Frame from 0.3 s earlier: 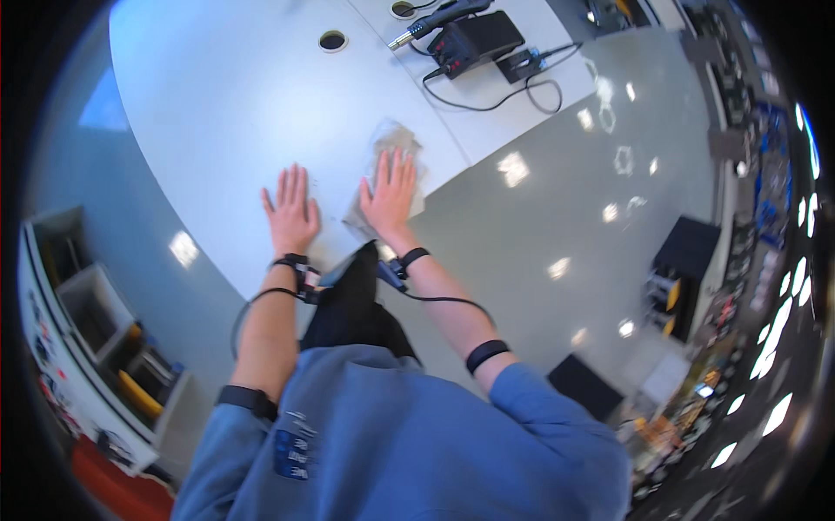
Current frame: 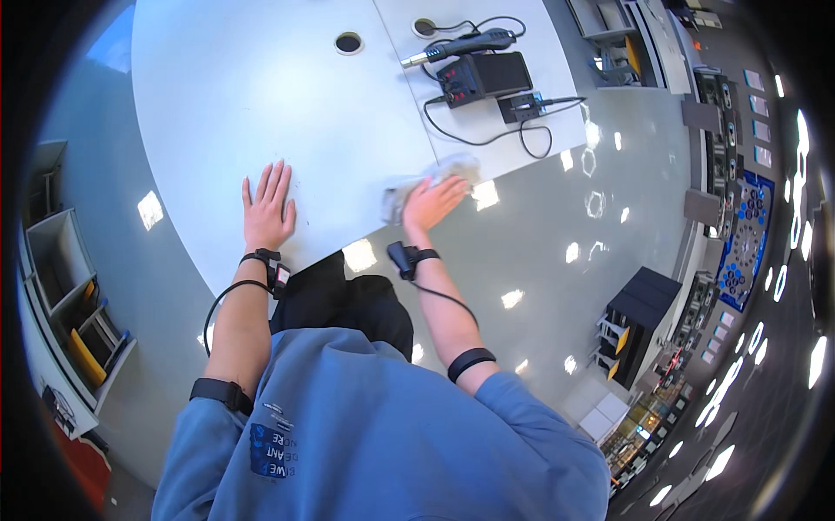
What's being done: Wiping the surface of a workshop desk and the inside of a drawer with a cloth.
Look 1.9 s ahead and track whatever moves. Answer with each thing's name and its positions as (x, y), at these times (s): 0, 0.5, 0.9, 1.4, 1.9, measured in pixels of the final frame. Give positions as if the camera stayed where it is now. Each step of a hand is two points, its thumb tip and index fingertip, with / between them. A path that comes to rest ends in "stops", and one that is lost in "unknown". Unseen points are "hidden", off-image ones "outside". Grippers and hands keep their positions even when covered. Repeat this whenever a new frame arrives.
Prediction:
grey cleaning cloth: (431, 190) (390, 195) (416, 188) (402, 165) (445, 181)
right hand: (428, 177)/(458, 175) (373, 201)/(386, 169) (403, 198)/(402, 167) (382, 171)/(380, 138) (424, 183)/(434, 150)

